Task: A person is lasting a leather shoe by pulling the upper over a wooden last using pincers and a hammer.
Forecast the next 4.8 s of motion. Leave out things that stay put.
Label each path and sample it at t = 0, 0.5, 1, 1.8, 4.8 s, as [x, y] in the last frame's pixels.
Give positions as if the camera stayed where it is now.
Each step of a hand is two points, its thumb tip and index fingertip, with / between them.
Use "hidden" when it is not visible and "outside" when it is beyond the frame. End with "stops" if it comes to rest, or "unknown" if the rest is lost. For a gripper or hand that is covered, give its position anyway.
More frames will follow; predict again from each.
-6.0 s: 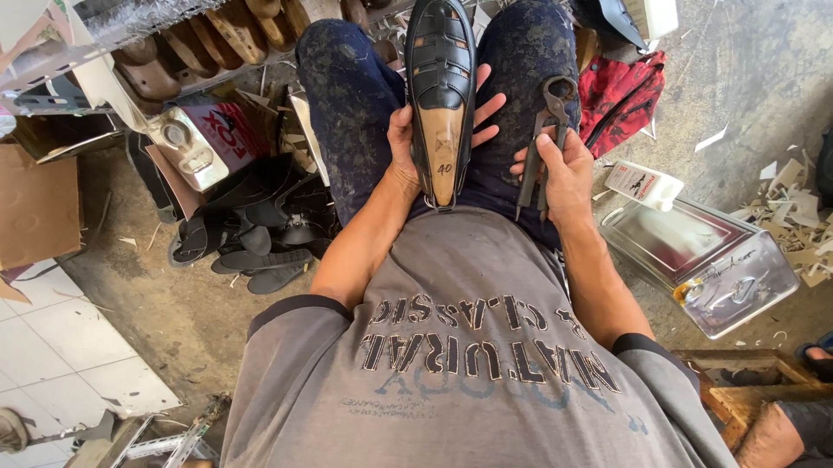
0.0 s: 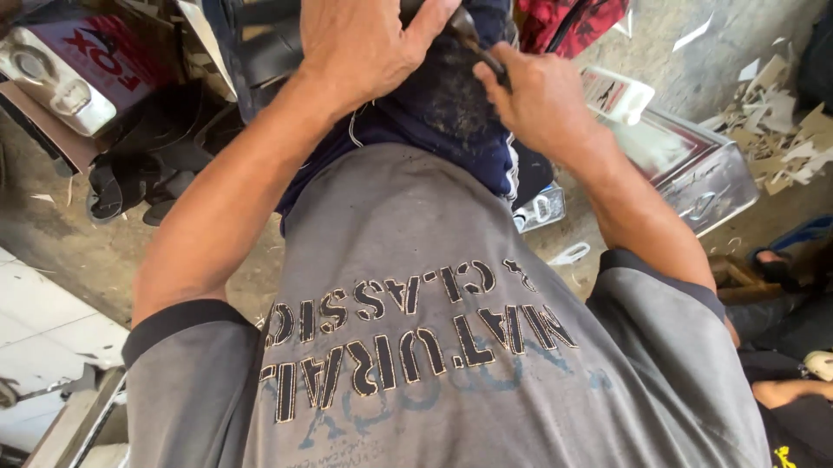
black leather shoe on wooden last: hidden outside outside outside [340, 30]
black-handled metal pincers: [484, 55] [469, 163] stops
right hand: [483, 73]/[500, 73] outside unknown

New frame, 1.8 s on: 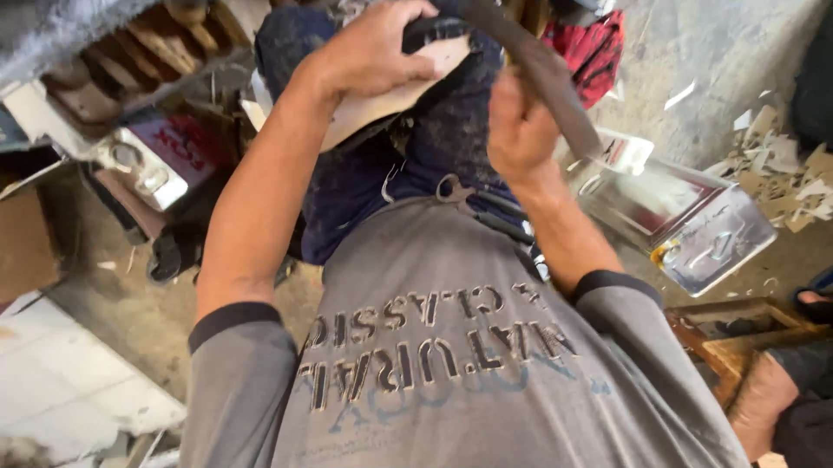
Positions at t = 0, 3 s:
black leather shoe on wooden last: [397, 81] [376, 109]
left hand: [438, 70]/[440, 13] [466, 91]/[445, 39]
right hand: [500, 80]/[496, 85] [525, 78]/[529, 86]

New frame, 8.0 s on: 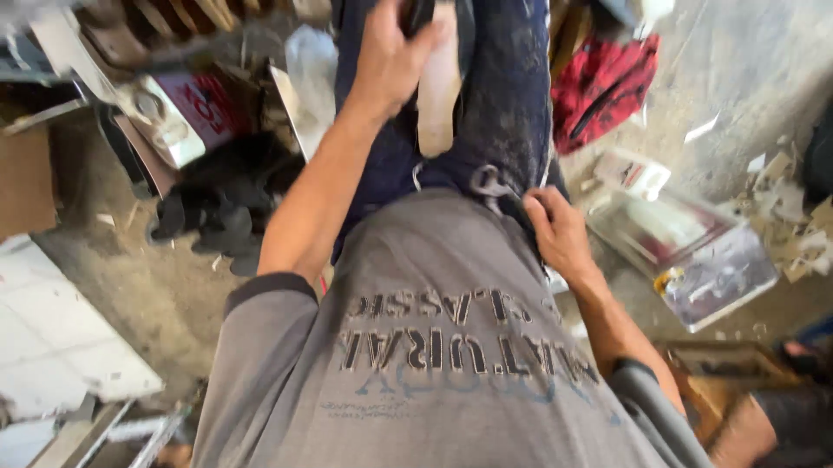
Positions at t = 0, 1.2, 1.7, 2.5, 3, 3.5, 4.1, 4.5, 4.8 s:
black leather shoe on wooden last: hidden [417, 80] [434, 63] [479, 70] [462, 72] [418, 83] [415, 76] [422, 74] [432, 69]
black-handled metal pincers: [510, 202] [446, 135] [472, 161] [508, 180] [482, 161] [555, 75] outside [558, 57] [482, 162]
right hand: [530, 200]/[528, 202] [467, 159]/[478, 170] [489, 194]/[474, 168] [523, 207]/[464, 197] [488, 196]/[453, 196] [542, 103]/[530, 97] outside [537, 88]/[537, 91] [485, 130]/[488, 112]

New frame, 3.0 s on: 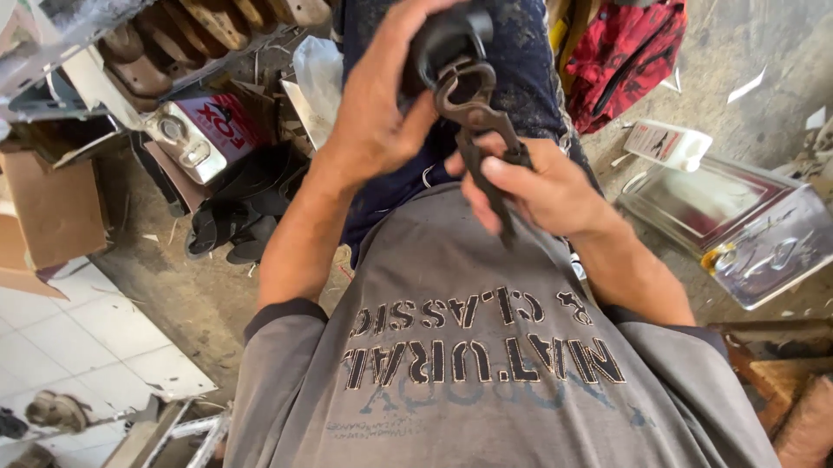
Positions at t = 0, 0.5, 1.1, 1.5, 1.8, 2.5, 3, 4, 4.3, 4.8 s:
black leather shoe on wooden last: [449, 42] [411, 63] [406, 55] [413, 52] [423, 45] [438, 55] [418, 62] [399, 30] [412, 43] [423, 47]
black-handled metal pincers: [484, 137] [555, 32] outside [563, 14] [489, 140] [489, 140] [479, 149] [452, 141] [465, 154] [492, 153]
left hand: [432, 77]/[438, 2] [402, 33]/outside [390, 14]/outside [413, 5]/outside [434, 16]/outside [459, 13]/outside [432, 23]/outside [421, 64]/[400, 9] [438, 87]/[416, 23] [445, 98]/[431, 42]
right hand: [492, 173]/[457, 178] [542, 65]/[530, 60] outside [542, 52]/[543, 56] [485, 103]/[489, 84] outside [504, 141]/[523, 113] [465, 190]/[428, 167] [489, 203]/[436, 176] [509, 193]/[484, 218]

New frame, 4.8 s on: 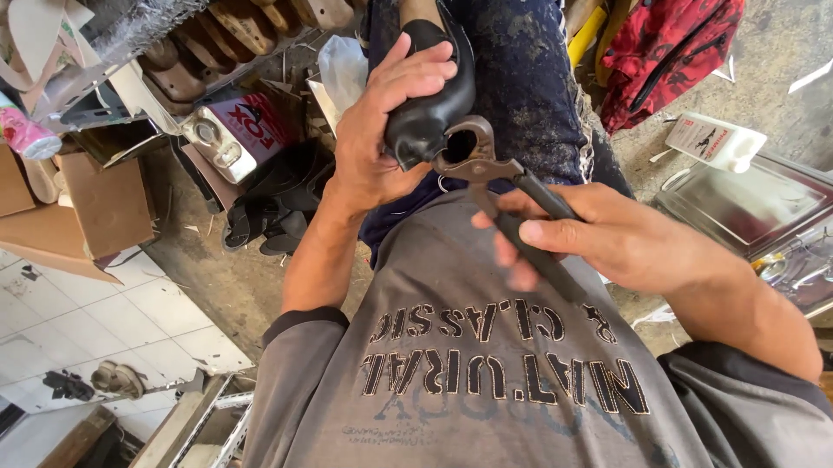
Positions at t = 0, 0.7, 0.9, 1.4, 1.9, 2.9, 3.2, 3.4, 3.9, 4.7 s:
black leather shoe on wooden last: [432, 88] [439, 81] [444, 84] [401, 70] [393, 63] [383, 84] [378, 79] [374, 75] [385, 61] [385, 69]
black-handled metal pincers: [501, 192] [491, 179] [498, 188] [461, 153] [449, 140] [444, 158] [489, 170] [456, 160] [411, 108] [430, 161]
left hand: [455, 136]/[439, 86] [455, 138]/[445, 98] [472, 142]/[453, 104] [425, 110]/[404, 51] [417, 97]/[388, 34] [371, 119]/[375, 82] unknown
right hand: [517, 231]/[493, 251] [500, 220]/[463, 203] [509, 226]/[489, 238] [468, 187]/[465, 204] [454, 168]/[446, 149] [454, 187]/[454, 161] [482, 189]/[460, 184] [455, 184]/[443, 178] [435, 135]/[423, 129] [451, 184]/[432, 150]

